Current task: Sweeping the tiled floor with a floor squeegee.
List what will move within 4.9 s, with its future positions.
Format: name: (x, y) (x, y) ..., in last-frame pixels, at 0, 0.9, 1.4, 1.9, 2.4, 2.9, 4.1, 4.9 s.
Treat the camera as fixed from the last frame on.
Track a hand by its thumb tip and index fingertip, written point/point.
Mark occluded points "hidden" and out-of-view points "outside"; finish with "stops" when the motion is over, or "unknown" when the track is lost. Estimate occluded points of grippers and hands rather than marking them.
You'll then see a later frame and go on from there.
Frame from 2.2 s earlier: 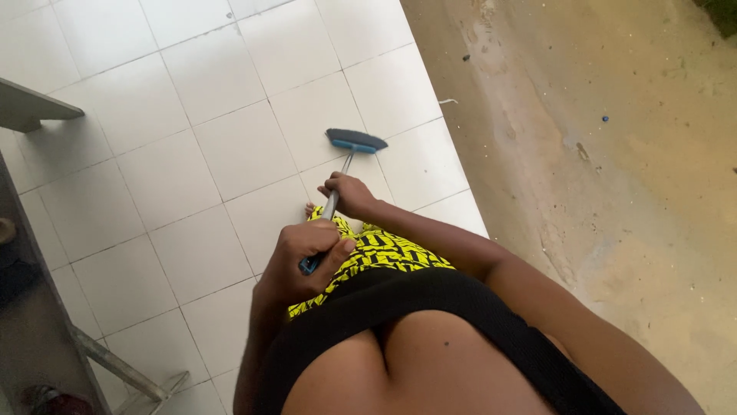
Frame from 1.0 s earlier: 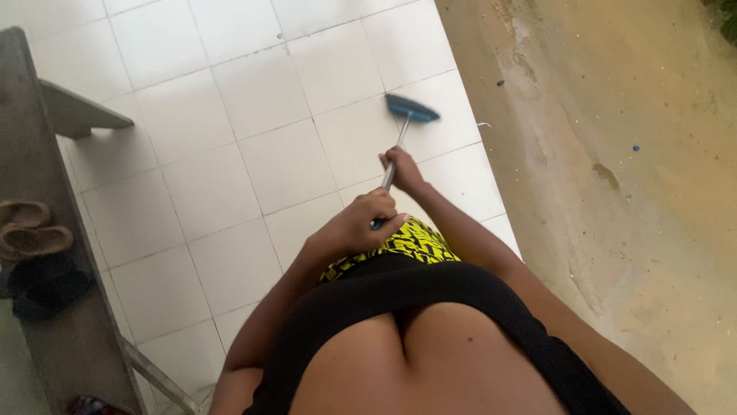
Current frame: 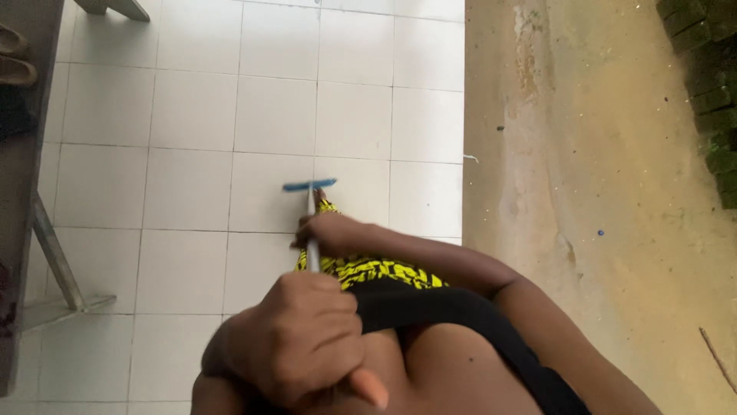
blue broom with metal handle: (311, 212) (297, 207) (220, 165) (161, 235) (201, 145) (178, 104) (63, 61) outside
left hand: (388, 398)/(322, 357) (292, 251)/(284, 261) (145, 263)/(167, 274) (63, 282)/(71, 302) (135, 193)/(142, 207) (108, 123)/(115, 146) outside outside
right hand: (303, 248)/(298, 246) (293, 208)/(299, 207) (225, 181)/(239, 185) (184, 242)/(204, 244) (219, 166)/(233, 171) (201, 140)/(216, 145) (110, 109)/(130, 113) (26, 105)/(51, 110)

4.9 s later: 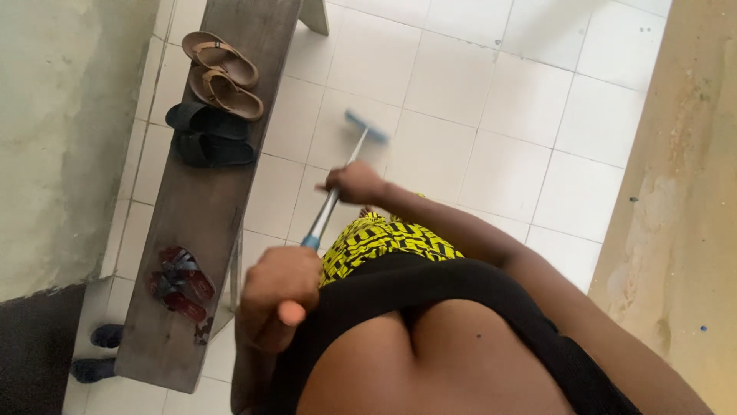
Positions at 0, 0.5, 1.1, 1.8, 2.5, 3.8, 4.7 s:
blue broom with metal handle: (347, 165) (359, 108) (438, 89) (472, 6) outside outside outside
left hand: (287, 315)/(296, 308) (348, 169)/(347, 186) (477, 104)/(463, 126) (511, 56)/(497, 67) outside outside outside
right hand: (321, 191)/(333, 192) (338, 136)/(349, 137) (406, 115)/(419, 124) (429, 54)/(436, 47) (405, 12)/(410, 30) outside outside

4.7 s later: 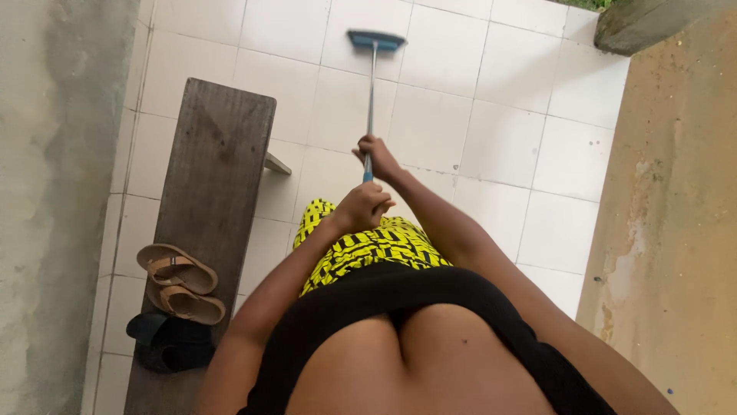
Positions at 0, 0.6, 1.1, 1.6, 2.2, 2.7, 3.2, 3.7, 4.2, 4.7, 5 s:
blue broom with metal handle: (371, 111) (336, 92) (334, 20) (300, 27) outside outside outside outside outside outside outside
left hand: (390, 204)/(382, 208) (344, 144)/(341, 146) (329, 97)/(319, 104) (306, 62)/(305, 73) (359, 32)/(361, 46) (392, 36)/(382, 47) (396, 55)/(387, 62) (386, 10)/(386, 15) outside (386, 36)/(375, 43) (397, 52)/(381, 57)
right hand: (352, 151)/(363, 154) (315, 128)/(325, 135) (318, 59)/(324, 64) (290, 73)/(303, 83) (336, 23)/(343, 23) (336, 43)/(345, 51) (360, 37)/(361, 37) (363, 25)/(358, 30) (369, 8)/(366, 15) (371, 26)/(371, 34) (391, 39)/(387, 37)

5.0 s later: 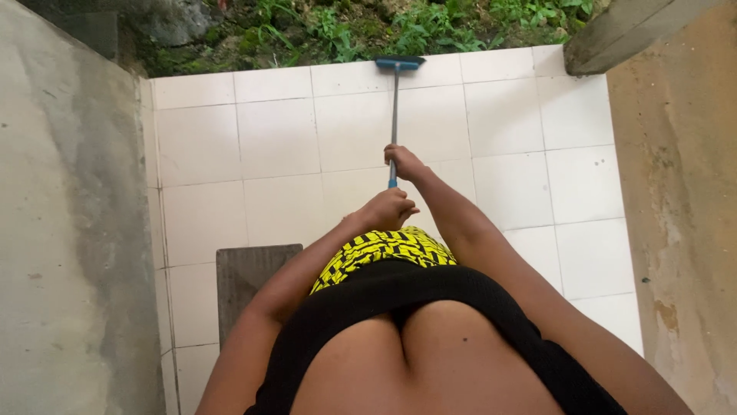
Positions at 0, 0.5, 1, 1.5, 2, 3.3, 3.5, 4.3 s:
blue broom with metal handle: (395, 127) (400, 163) (409, 135) (419, 142) (427, 145) (440, 184) (444, 169) (417, 116)
left hand: (415, 208)/(402, 214) (414, 229)/(405, 229) (416, 208)/(404, 215) (440, 225)/(430, 226) (436, 217)/(423, 226) (472, 228)/(463, 236) (470, 226)/(462, 232) (398, 177)/(389, 176)
right hand: (392, 163)/(388, 162) (384, 189)/(381, 186) (393, 164)/(391, 162) (405, 169)/(403, 168) (408, 171)/(406, 168) (414, 197)/(414, 193) (426, 177)/(420, 181) (388, 129)/(396, 142)

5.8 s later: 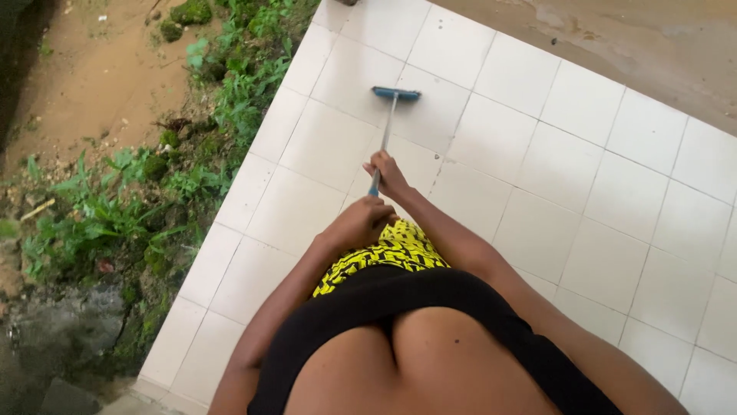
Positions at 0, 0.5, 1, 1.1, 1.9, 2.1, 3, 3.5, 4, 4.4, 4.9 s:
blue broom with metal handle: (386, 141) (425, 180) (448, 144) (452, 136) (462, 152) (465, 137) (431, 109) (374, 89) (373, 63) (339, 62) (374, 41)
left hand: (390, 225)/(390, 225) (455, 243)/(452, 240) (464, 230)/(466, 225) (465, 219)/(461, 220) (465, 226)/(466, 226) (458, 216)/(451, 217) (432, 190)/(425, 190) (374, 139)/(383, 135) (362, 127)/(361, 132) (348, 109)/(355, 108) (388, 97)/(386, 104)
right hand: (364, 165)/(373, 167) (395, 202)/(406, 206) (420, 166)/(425, 171) (422, 154)/(429, 155) (434, 171)/(439, 170) (436, 163)/(440, 163) (409, 134)/(413, 137) (351, 114)/(364, 125) (352, 99)/(360, 98) (326, 93)/(335, 101) (362, 80)/(368, 84)

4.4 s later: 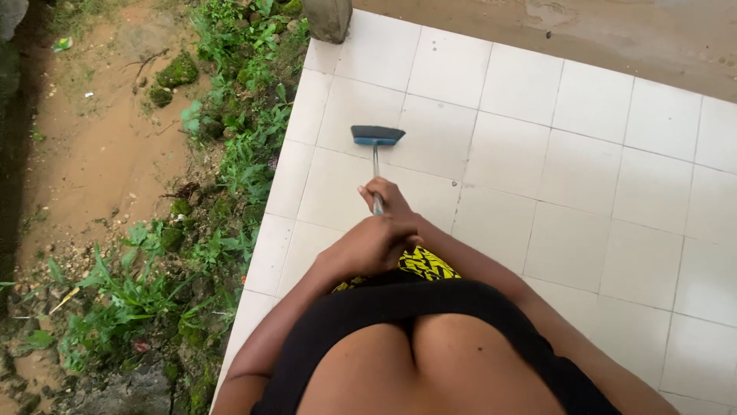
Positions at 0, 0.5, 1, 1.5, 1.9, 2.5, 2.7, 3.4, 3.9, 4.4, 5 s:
blue broom with metal handle: (377, 173) (398, 125) (410, 119) (411, 112) (407, 87) (336, 79) (318, 70) (255, 57) (328, 63) (364, 22) (372, 50)
left hand: (408, 248)/(413, 243) (432, 199)/(430, 203) (465, 199)/(449, 184) (465, 153)/(449, 163) (465, 150)/(444, 168) (385, 117)/(372, 138) (368, 102)/(358, 122) (308, 51)/(298, 70) (329, 75)/(320, 98) (375, 72)/(361, 87) (383, 99)/(370, 112)
right hand: (359, 190)/(368, 195) (384, 152)/(391, 155) (383, 166)/(387, 152) (390, 141)/(404, 147) (386, 125)/(392, 127) (333, 126)/(346, 125) (320, 107)/(333, 111) (248, 91)/(263, 92) (310, 102)/(324, 106) (357, 65)/(361, 69) (356, 78)/(365, 90)

